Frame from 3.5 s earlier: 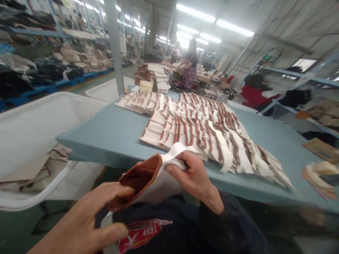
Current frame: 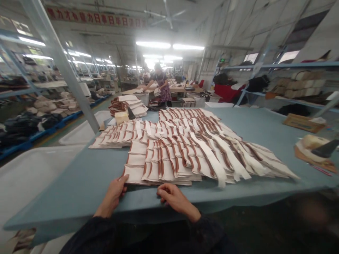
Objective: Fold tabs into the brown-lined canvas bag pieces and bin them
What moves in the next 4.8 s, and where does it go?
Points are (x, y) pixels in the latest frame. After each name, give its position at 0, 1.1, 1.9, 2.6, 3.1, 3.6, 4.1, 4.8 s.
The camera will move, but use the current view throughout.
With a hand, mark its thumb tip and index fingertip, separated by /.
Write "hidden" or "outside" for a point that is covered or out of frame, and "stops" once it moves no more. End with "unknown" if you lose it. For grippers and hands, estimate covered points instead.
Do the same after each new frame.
brown-lined canvas bag piece: (135, 166) (117, 195) outside outside outside outside outside outside
left hand: (129, 173)/(128, 175) (106, 197)/(106, 203) outside outside outside outside outside outside
right hand: (156, 192)/(156, 195) (125, 225)/(124, 203) outside outside outside outside outside outside

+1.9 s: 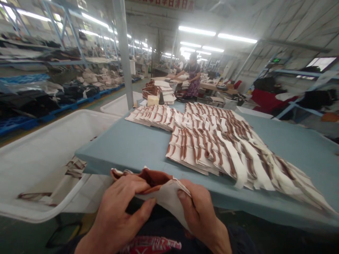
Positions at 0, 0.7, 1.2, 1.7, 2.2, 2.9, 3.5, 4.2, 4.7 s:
brown-lined canvas bag piece: (162, 192) (153, 196) (159, 221) (161, 216) (159, 221) (160, 229) (154, 232) (160, 232) (158, 233)
left hand: (152, 193)/(152, 192) (149, 198)/(150, 204) (152, 215)/(154, 229) (152, 218)/(153, 227) (152, 217)/(153, 227) (155, 211)/(152, 226) (148, 213)/(144, 225) (151, 212)/(148, 224) (150, 207)/(144, 223)
right hand: (178, 194)/(163, 192) (156, 208)/(156, 209) (145, 217)/(157, 214) (144, 214)/(158, 212) (147, 211)/(157, 214) (154, 209)/(155, 211) (153, 211)/(153, 213) (154, 216)/(156, 218) (146, 217)/(152, 211)

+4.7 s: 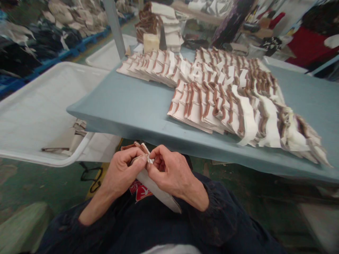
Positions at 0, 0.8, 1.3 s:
brown-lined canvas bag piece: (150, 181) (141, 168) (149, 185)
left hand: (147, 158)/(141, 170) (139, 160)/(144, 168) (138, 154)/(140, 170)
right hand: (144, 166)/(150, 161) (140, 167)/(149, 170) (134, 170)/(151, 175)

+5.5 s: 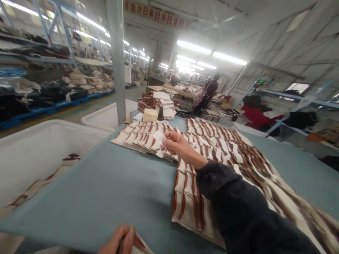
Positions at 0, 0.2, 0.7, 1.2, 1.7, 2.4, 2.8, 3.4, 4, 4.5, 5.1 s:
white fabric tab: (158, 139) (145, 197) hidden hidden hidden hidden hidden hidden hidden hidden hidden
right hand: (157, 141)/(161, 141) (141, 207)/(150, 196) unknown

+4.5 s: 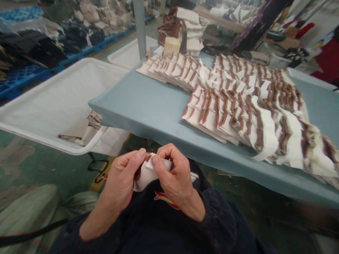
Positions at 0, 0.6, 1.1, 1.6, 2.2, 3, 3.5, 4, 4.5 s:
brown-lined canvas bag piece: (147, 176) (148, 173) (146, 176) (145, 176) (148, 174) (141, 167) (146, 166) (159, 196) (158, 188)
white fabric tab: (160, 164) (159, 163) (158, 164) (158, 163) (159, 162) (151, 163) (151, 169) (158, 182) (161, 192)
left hand: (152, 149)/(148, 167) (155, 155)/(153, 164) (154, 156)/(148, 165) (153, 156)/(148, 166) (154, 158)/(150, 164) (151, 166)/(150, 171) (144, 162)/(146, 166) (147, 167)/(151, 175) (146, 166)/(155, 174)
right hand: (154, 156)/(158, 165) (154, 157)/(159, 165) (153, 159)/(158, 166) (153, 157)/(158, 166) (154, 155)/(158, 163) (152, 159)/(153, 159) (148, 154)/(149, 154) (142, 187)/(142, 159) (148, 171)/(168, 172)

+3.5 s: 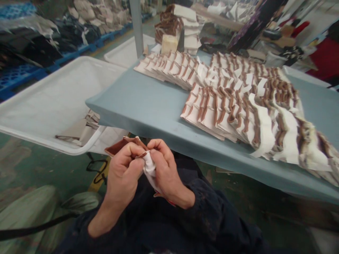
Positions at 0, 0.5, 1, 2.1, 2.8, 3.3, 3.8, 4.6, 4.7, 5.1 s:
brown-lined canvas bag piece: (146, 164) (158, 192) (157, 185) (150, 184) (149, 187) (153, 178) (156, 183) (151, 188) (151, 187) (147, 183)
white fabric tab: (150, 167) (157, 178) (161, 189) (166, 200) (145, 222) (153, 195) (162, 200) (154, 206) (148, 210) (132, 196)
left hand: (143, 160)/(145, 164) (146, 164)/(150, 172) (145, 163)/(154, 171) (141, 170)/(151, 159) unknown
right hand: (147, 152)/(148, 152) (142, 183)/(141, 156) (147, 168)/(167, 169) (146, 178)/(167, 176) (127, 189)/(150, 194) (142, 172)/(155, 174) (147, 191)/(162, 181) (156, 180)/(160, 178) (164, 166)/(161, 169) (169, 156)/(170, 162)

